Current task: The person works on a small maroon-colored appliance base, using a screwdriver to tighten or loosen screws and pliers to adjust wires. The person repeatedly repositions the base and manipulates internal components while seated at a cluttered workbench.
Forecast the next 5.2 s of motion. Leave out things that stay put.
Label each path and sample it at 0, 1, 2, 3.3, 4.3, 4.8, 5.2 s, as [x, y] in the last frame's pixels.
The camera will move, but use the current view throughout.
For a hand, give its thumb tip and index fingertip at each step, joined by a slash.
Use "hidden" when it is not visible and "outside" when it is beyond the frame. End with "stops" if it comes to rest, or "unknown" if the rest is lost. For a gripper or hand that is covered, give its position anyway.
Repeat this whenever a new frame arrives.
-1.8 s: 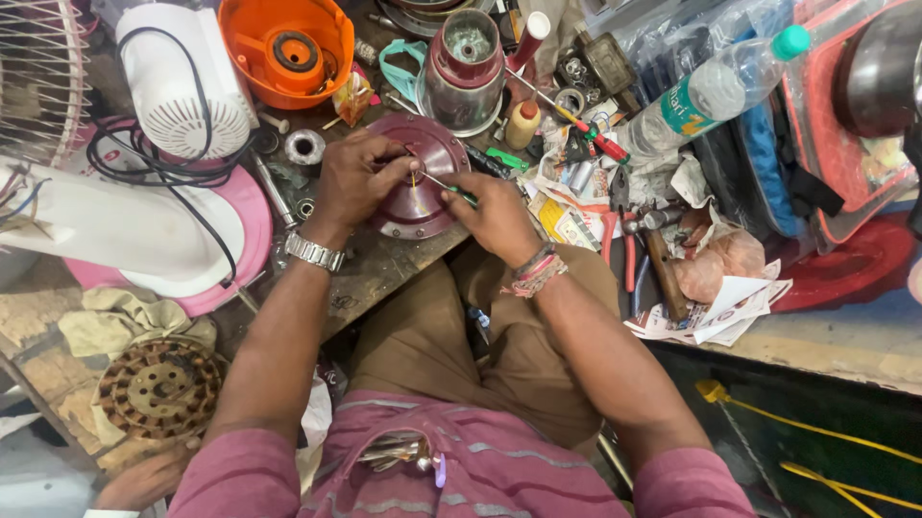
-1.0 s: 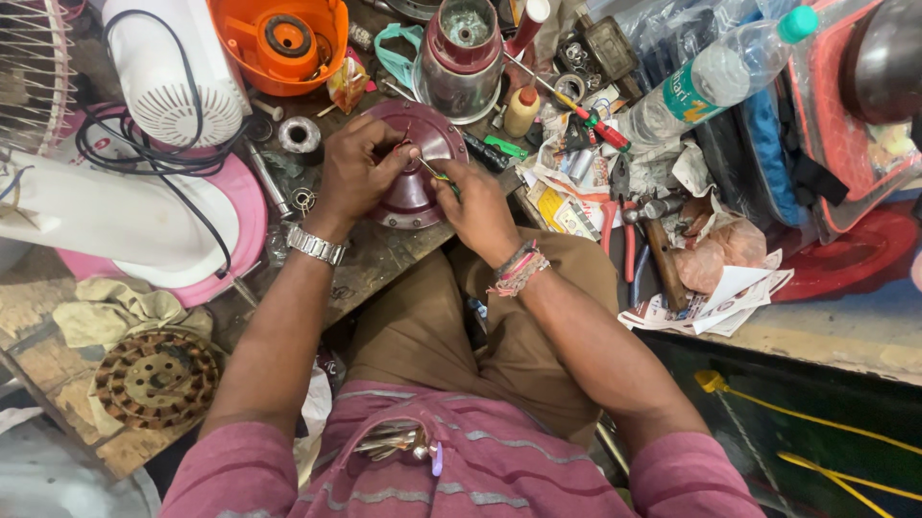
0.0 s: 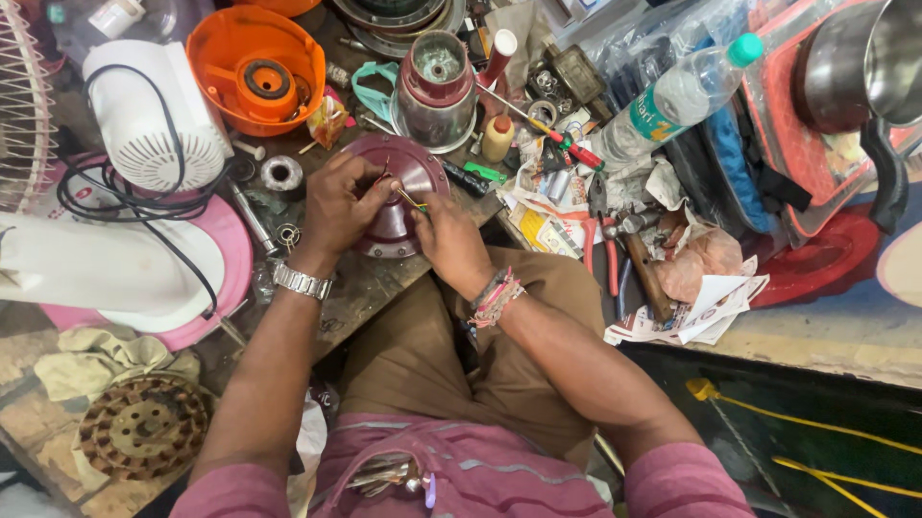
small green-handled screwdriver: [419, 209] [423, 196] hidden [420, 198] [419, 192] [421, 186] hidden
right hand: [415, 214]/[420, 198] [424, 200]/[415, 186] [409, 228]/[391, 216] [429, 207]/[413, 189] [433, 205]/[416, 188] [441, 190]/[419, 179] [425, 200]/[414, 193]

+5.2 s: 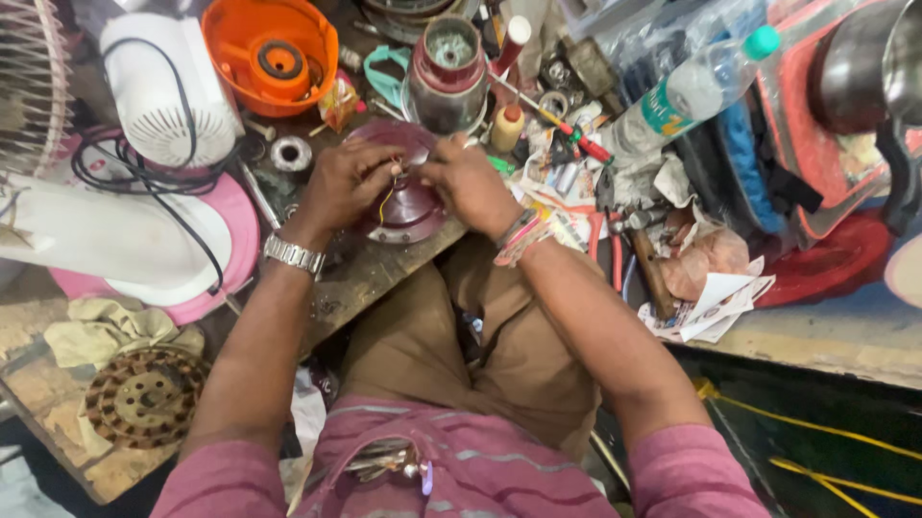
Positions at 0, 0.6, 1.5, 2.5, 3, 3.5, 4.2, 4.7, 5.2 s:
small green-handled screwdriver: hidden hidden [489, 152] [408, 156] [458, 175] [426, 165] [422, 167] [449, 197] [441, 199]
silver cylindrical capacitor with leads: hidden hidden [313, 271] [304, 210] [394, 203] [390, 192] stops
left hand: [394, 169]/[397, 151] [395, 175]/[396, 158] [313, 250]/[279, 233] [324, 227]/[283, 193] [411, 216]/[378, 182] [405, 211]/[380, 166] [399, 201]/[381, 156] [406, 196]/[385, 158] [404, 193]/[385, 159]
right hand: [431, 185]/[421, 178] [431, 200]/[409, 185] [480, 154]/[476, 144] [393, 172]/[411, 154] [431, 197]/[429, 167] [411, 181]/[417, 161] [403, 177]/[418, 157] [447, 198]/[449, 184] [436, 205]/[446, 191]

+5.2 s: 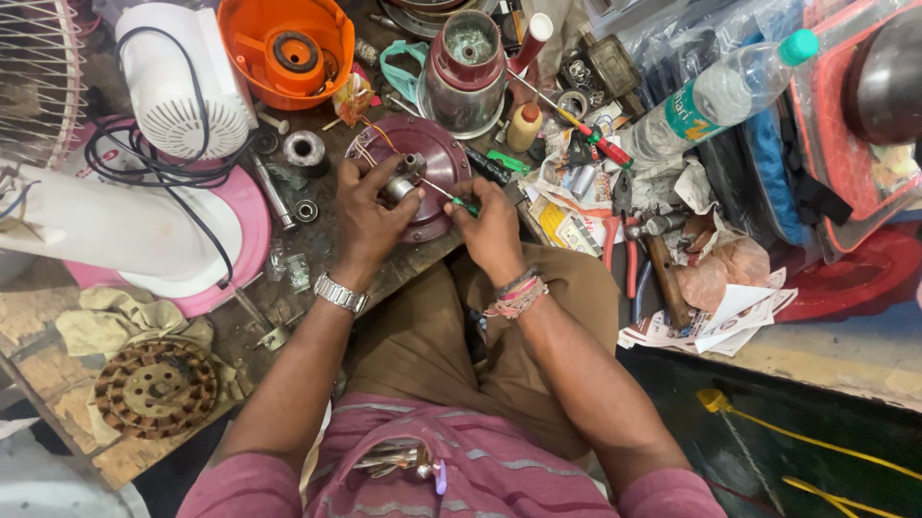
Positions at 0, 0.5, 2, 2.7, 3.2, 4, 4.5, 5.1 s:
round maroon motor base with wires: [408, 177] [410, 174] [405, 177] [406, 176] [407, 176] [405, 178] [406, 176] [377, 199]
small green-handled screwdriver: [454, 200] [456, 198] [455, 195] [453, 194] [449, 196] [447, 201] [449, 201] [418, 215]
silver cylindrical capacitor with leads: [398, 187] [400, 184] [397, 187] [398, 186] [398, 186] [395, 185] [396, 184] [365, 208]
left hand: [417, 193]/[399, 158] [419, 193]/[401, 157] [416, 196]/[396, 158] [417, 193]/[397, 156] [417, 193]/[397, 156] [415, 193]/[397, 155] [416, 194]/[398, 156] [387, 217]/[363, 181]
right hand: [449, 206]/[460, 192] [448, 204]/[459, 190] [454, 196]/[458, 193] [451, 193]/[457, 193] [451, 193]/[455, 197] [439, 204]/[454, 191] [445, 191]/[447, 195] [412, 219]/[423, 215]

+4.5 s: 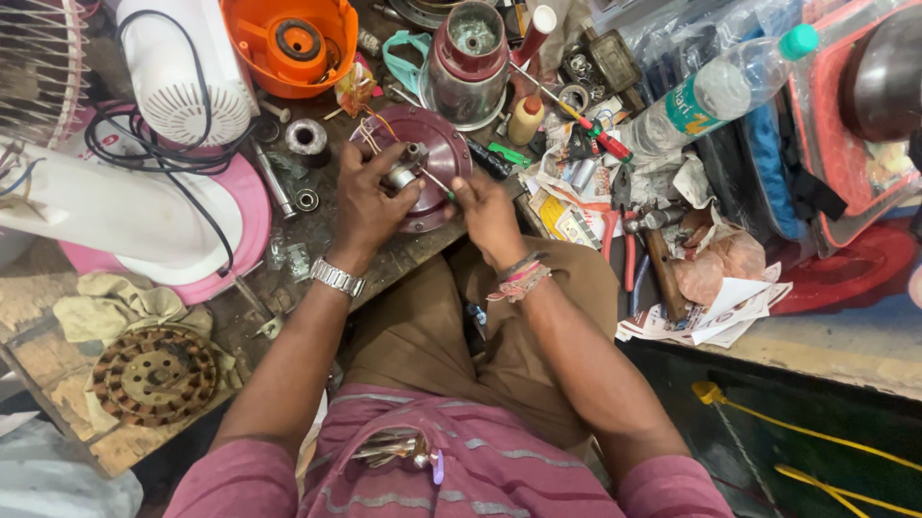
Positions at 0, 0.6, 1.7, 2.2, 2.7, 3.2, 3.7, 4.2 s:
round maroon motor base with wires: [409, 168] [380, 191] [408, 168] stops
small green-handled screwdriver: [451, 194] [420, 208] [449, 189] stops
silver cylindrical capacitor with leads: [399, 176] [367, 199] [398, 178] stops
left hand: [419, 186]/[401, 148] [389, 209]/[365, 172] [418, 185]/[400, 147] stops
right hand: [447, 184]/[448, 188] [413, 212]/[424, 208] [449, 186]/[453, 196] [442, 187]/[452, 186] [450, 180]/[447, 192] [442, 185]/[452, 186] [446, 180]/[445, 198] [435, 189]/[440, 180]

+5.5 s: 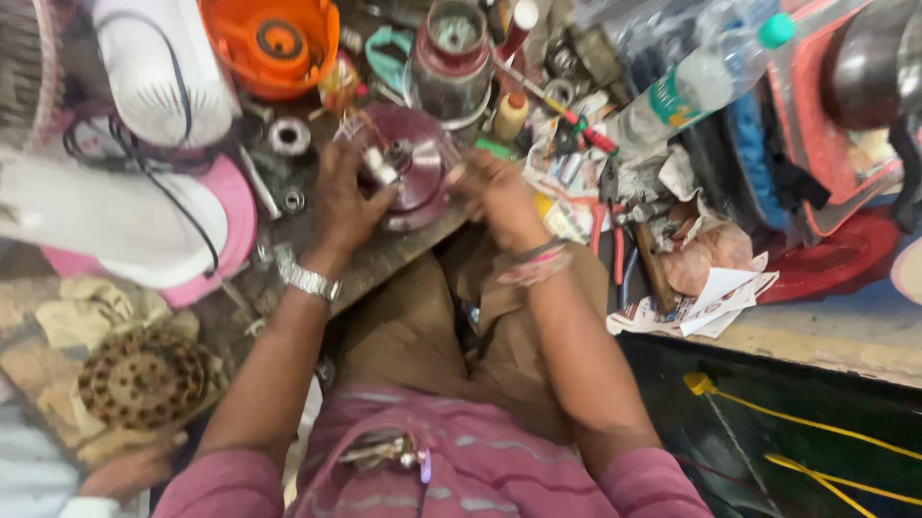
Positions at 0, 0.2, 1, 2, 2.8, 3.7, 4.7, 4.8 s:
small green-handled screwdriver: [461, 167] [556, 137] [456, 130] [455, 140] [486, 127] [479, 144] [475, 148] [475, 152]
silver cylindrical capacitor with leads: [379, 165] [373, 155] [384, 132] [386, 127] [387, 129] [381, 133] hidden hidden
left hand: [401, 194]/[373, 130] [387, 179]/[339, 106] [373, 155]/[357, 128] [441, 203]/[422, 181] [443, 170]/[441, 158] [449, 153]/[449, 129] [440, 144]/[445, 134] [440, 144]/[444, 135]
right hand: [457, 176]/[453, 153] [553, 120]/[553, 105] [446, 139]/[443, 115] [430, 143]/[435, 147] [466, 136]/[475, 132] [458, 145]/[455, 136] [470, 149]/[468, 128] [468, 147]/[468, 130]

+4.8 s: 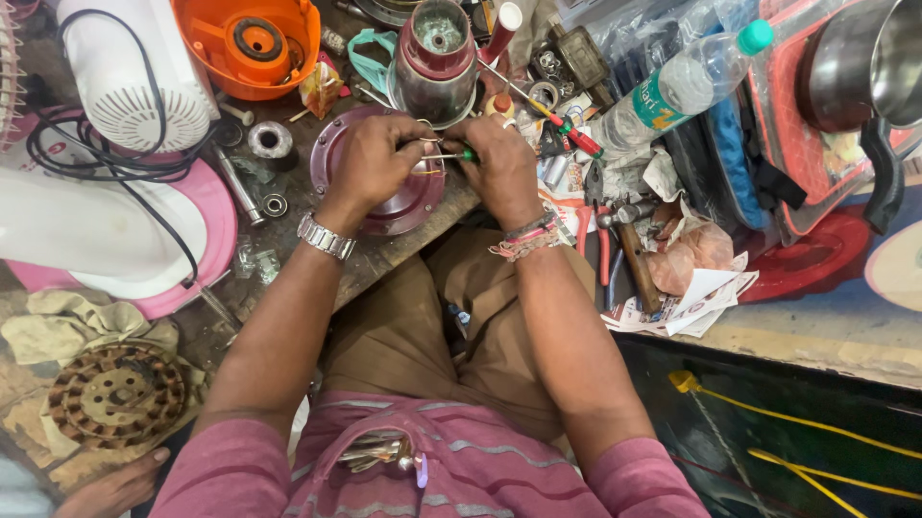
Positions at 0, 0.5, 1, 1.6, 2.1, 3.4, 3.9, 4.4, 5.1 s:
small green-handled screwdriver: [461, 155] [457, 161] [469, 151] [472, 160] [450, 179] [480, 148] [465, 167] [475, 141] [475, 147]
left hand: [425, 147]/[429, 137] [428, 150]/[429, 140] [423, 151]/[425, 139] [425, 154]/[426, 141] [425, 157]/[429, 144] [394, 121]/[390, 94] [427, 181]/[428, 163] [425, 197]/[425, 190] [430, 159]/[433, 152]
right hand: [454, 150]/[453, 133] [452, 156]/[443, 135] [451, 147]/[447, 164] [452, 156]/[457, 145] [444, 164]/[459, 157] [454, 150]/[454, 148] [442, 186]/[446, 179] [452, 153]/[453, 146] [448, 151]/[447, 145]

